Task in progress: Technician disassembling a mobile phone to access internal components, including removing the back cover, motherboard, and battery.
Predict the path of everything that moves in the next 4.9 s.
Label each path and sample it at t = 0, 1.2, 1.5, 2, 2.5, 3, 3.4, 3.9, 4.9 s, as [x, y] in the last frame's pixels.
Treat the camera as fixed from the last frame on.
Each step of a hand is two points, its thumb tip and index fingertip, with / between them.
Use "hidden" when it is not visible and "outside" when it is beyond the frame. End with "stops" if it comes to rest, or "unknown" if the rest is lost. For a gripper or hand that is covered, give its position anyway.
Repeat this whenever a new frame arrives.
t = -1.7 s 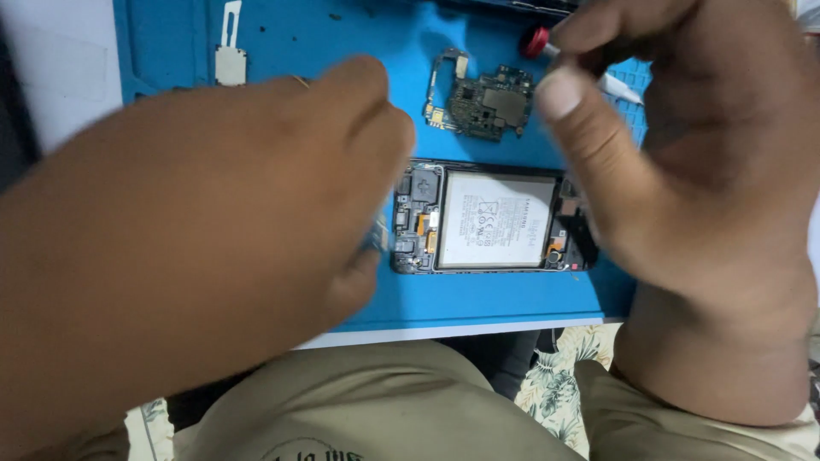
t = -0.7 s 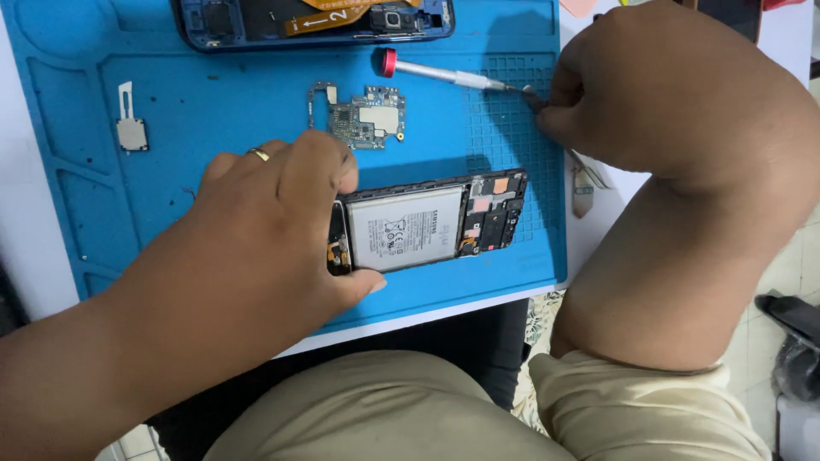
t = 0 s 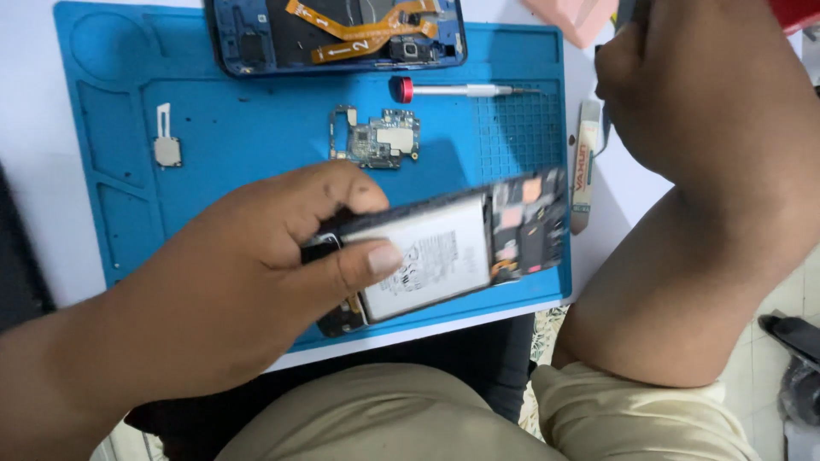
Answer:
black phone mid-frame: [438, 252] [240, 142] [235, 141] [204, 120] [211, 134] [210, 146] [218, 161] [260, 183] [234, 184]
white Samsung battery: [423, 262] [249, 169] [243, 173] [223, 145] [231, 149] [243, 149] [259, 192] [327, 201] [571, 63]
curved metal tweezers: [607, 109] [393, 232] [398, 255] [287, 249] [290, 261] [312, 261] [468, 253] [400, 252] [586, 35]
small round vibration motor: hidden [246, 53] [242, 58] hidden hidden hidden hidden hidden [272, 88]
left hand: [384, 244]/[377, 250] [169, 84]/[308, 76] [172, 86]/[303, 87] [68, 64]/[265, 48] [86, 72]/[302, 89] [76, 68]/[316, 110] [150, 110]/[275, 68] [236, 131]/[312, 127] [101, 68]/[345, 111]
right hand: [654, 25]/[656, 37] [372, 248]/[381, 222] [359, 257]/[359, 244] [339, 278]/[314, 255] [343, 286]/[310, 257] [371, 288]/[344, 259] [435, 232]/[408, 216] [355, 268]/[362, 156] [607, 73]/outside

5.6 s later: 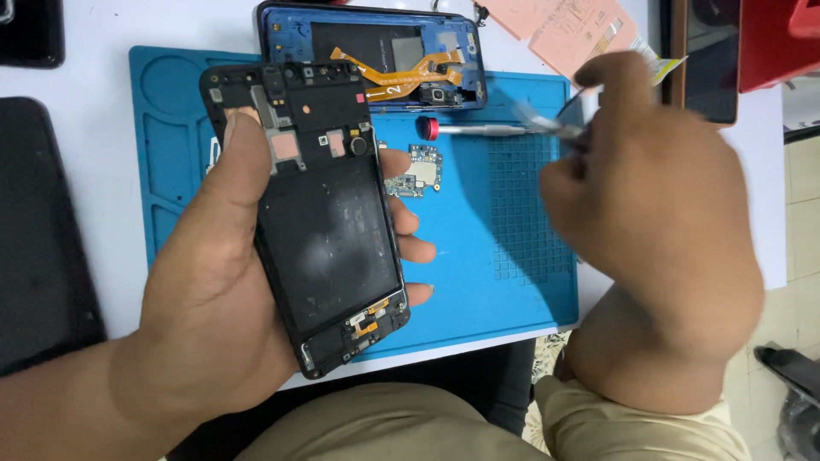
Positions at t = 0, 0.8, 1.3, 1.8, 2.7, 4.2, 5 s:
black phone mid-frame: [314, 218] [314, 221] [319, 217] [344, 236] [380, 259] [439, 332] [356, 171]
white Samsung battery: [558, 151] [536, 193] [483, 194] stops
curved metal tweezers: [557, 125] [551, 121] [537, 112] [560, 61] [610, 145] [518, 273] [526, 210]
small round vibration motor: [359, 146] [357, 148] [361, 147] [383, 168] [427, 220] hidden [328, 257]
left hand: [227, 118]/[404, 164] [230, 122]/[404, 168] [234, 118]/[409, 166] [240, 128]/[400, 141] [307, 173]/[445, 200] [391, 235]/[413, 266] [315, 184]/[370, 142]
right hand: [590, 163]/[594, 88] [581, 170]/[566, 120] [512, 146]/[527, 121] [578, 69]/outside [661, 132]/[639, 99] [477, 277]/[442, 278] [596, 245]/[562, 218]

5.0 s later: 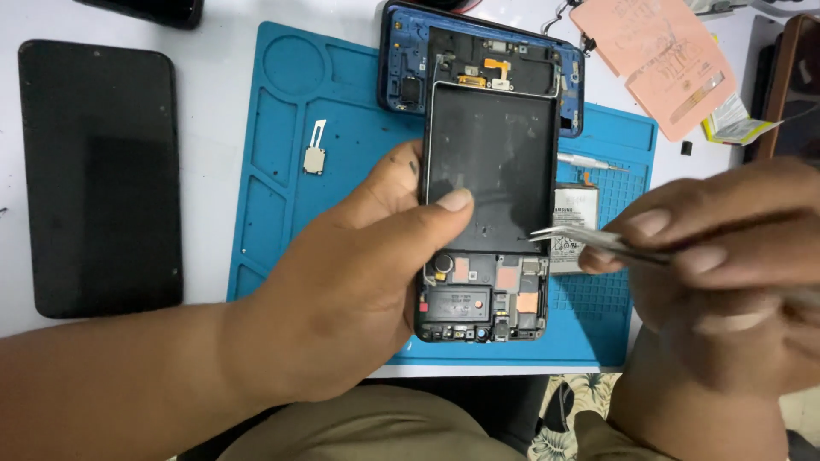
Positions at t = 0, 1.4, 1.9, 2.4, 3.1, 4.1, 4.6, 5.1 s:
black phone mid-frame: [489, 186] [464, 172] [450, 166] [475, 184] [490, 308] [486, 289] stops
curved metal tweezers: [653, 254] [590, 287] [565, 261] [589, 308] [622, 328] [556, 343] [538, 353] [536, 351]
small round vibration motor: [443, 264] [439, 246] [424, 238] [432, 258] [439, 312] [427, 292] stops
left hand: [460, 193]/[498, 158] [448, 196]/[480, 129] [436, 185]/[461, 120] [454, 208]/[483, 160] [458, 284]/[492, 196] [457, 182]/[512, 256] [462, 191]/[526, 234] [463, 197]/[490, 197]
right hand: [740, 304]/[690, 268] [548, 299]/[540, 281] [527, 271]/[523, 257] [548, 322]/[539, 275] [584, 373]/[607, 301] [499, 368]/[535, 338] [506, 367]/[529, 356] [504, 373]/[534, 352]

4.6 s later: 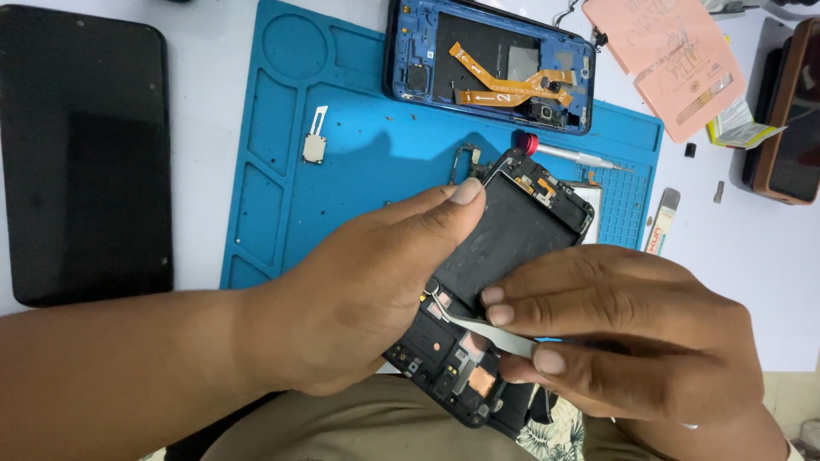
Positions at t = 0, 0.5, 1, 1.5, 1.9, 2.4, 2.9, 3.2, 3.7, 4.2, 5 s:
black phone mid-frame: [493, 284] [491, 288] [494, 286] [492, 284] [494, 287] [499, 279] [413, 135] [437, 149] [433, 150] [460, 129] [495, 135]
curved metal tweezers: [545, 353] [542, 350] [568, 341] [534, 355] [531, 358] [536, 340] [687, 157] [607, 169] [593, 177] [693, 236] [688, 254]
small round vibration motor: [432, 287] [430, 290] [434, 294] [431, 296] [432, 298] [434, 310] [550, 199] [527, 222] [527, 222] hidden hidden
left hand: [475, 181]/[535, 228] [475, 188]/[496, 188] [444, 271]/[485, 197] [455, 266]/[488, 185] [453, 283]/[480, 196] [450, 272]/[489, 194] [354, 80]/[420, 60] [391, 88]/[479, 80] [382, 88]/[420, 86] [403, 109]/[438, 52] [407, 133]/[486, 67]
right hand: [509, 366]/[536, 357] [507, 371]/[542, 352] [510, 371]/[557, 331] [523, 371]/[548, 367] [528, 374]/[531, 356] [548, 371]/[568, 350] [631, 170]/[643, 159] [561, 189]/[576, 179] [549, 210]/[558, 205] [694, 245]/[696, 219] [690, 266]/[710, 225]

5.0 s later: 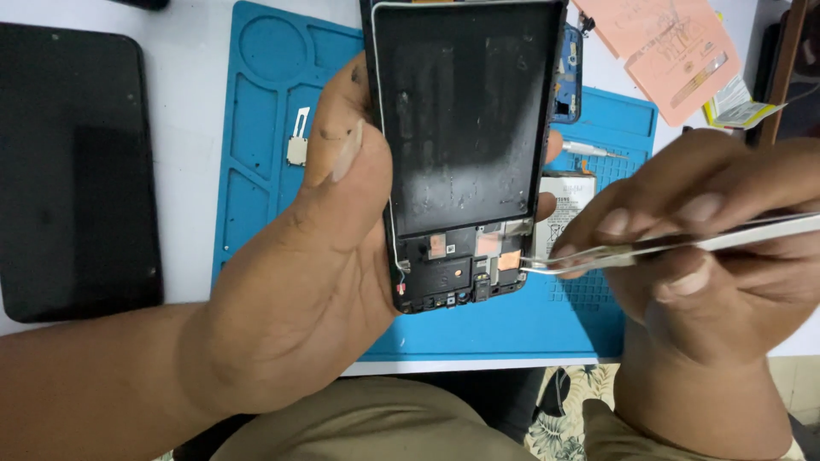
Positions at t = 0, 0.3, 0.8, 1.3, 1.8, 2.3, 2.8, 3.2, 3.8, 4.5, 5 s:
black phone mid-frame: [464, 134] [444, 136] [449, 135] [373, 116] [446, 128] [504, 346] [515, 324] [512, 326] [508, 323] [483, 328] [489, 339]
curved metal tweezers: [673, 246] [670, 260] [658, 294] [674, 250] [736, 179] [668, 219] [800, 212] [800, 220] [797, 227] [772, 210] [786, 228]
small black earpiece speaker: hidden hidden hidden hidden hidden [544, 257] [542, 249] [539, 250] [534, 245] [508, 248] [508, 263]
left hand: [366, 138]/[454, 66] [379, 124]/[430, 52] [372, 143]/[404, 33] [361, 136]/[441, 53] [381, 228]/[407, 263] [540, 275]/[577, 276] [524, 257]/[568, 246] [524, 253]/[574, 261] [526, 249]/[564, 254] [491, 249]/[517, 281] [481, 262]/[484, 295]
right hand: [676, 257]/[694, 215] [618, 291]/[669, 243] [642, 341]/[660, 269] [705, 227]/[667, 235] [665, 208]/[624, 178] [649, 232]/[611, 263] outside [747, 251]/[788, 187] [699, 259]/[751, 200] [687, 248]/[728, 199] [704, 265]/[751, 211]

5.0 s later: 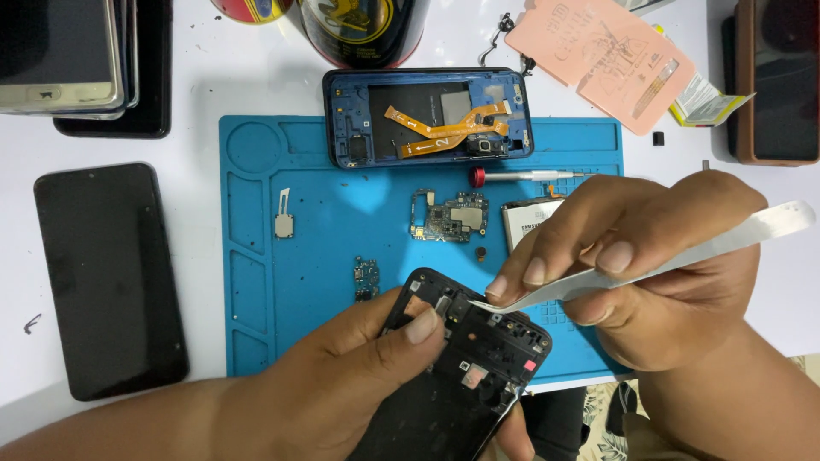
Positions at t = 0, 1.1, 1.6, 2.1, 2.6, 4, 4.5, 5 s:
black phone mid-frame: [448, 382] [436, 369] [442, 378] [448, 380] [445, 381] [432, 383] [435, 424] [431, 423]
curved metal tweezers: [647, 265] [630, 264] [634, 267] [644, 260] [617, 261] [589, 366] [549, 417] [544, 427]
left hand: [433, 310]/[443, 339] [429, 294]/[480, 318] [431, 302]/[487, 310] [439, 309]/[476, 340] [435, 309]/[460, 340] [446, 402]/[512, 350] [439, 460]/[508, 370] [441, 452]/[509, 367]
right hand: [590, 304]/[615, 253] [570, 295]/[599, 256] [580, 300]/[608, 259] [586, 300]/[606, 258] [562, 294]/[579, 260] [645, 375]/[643, 373] [659, 455]/[651, 454] outside

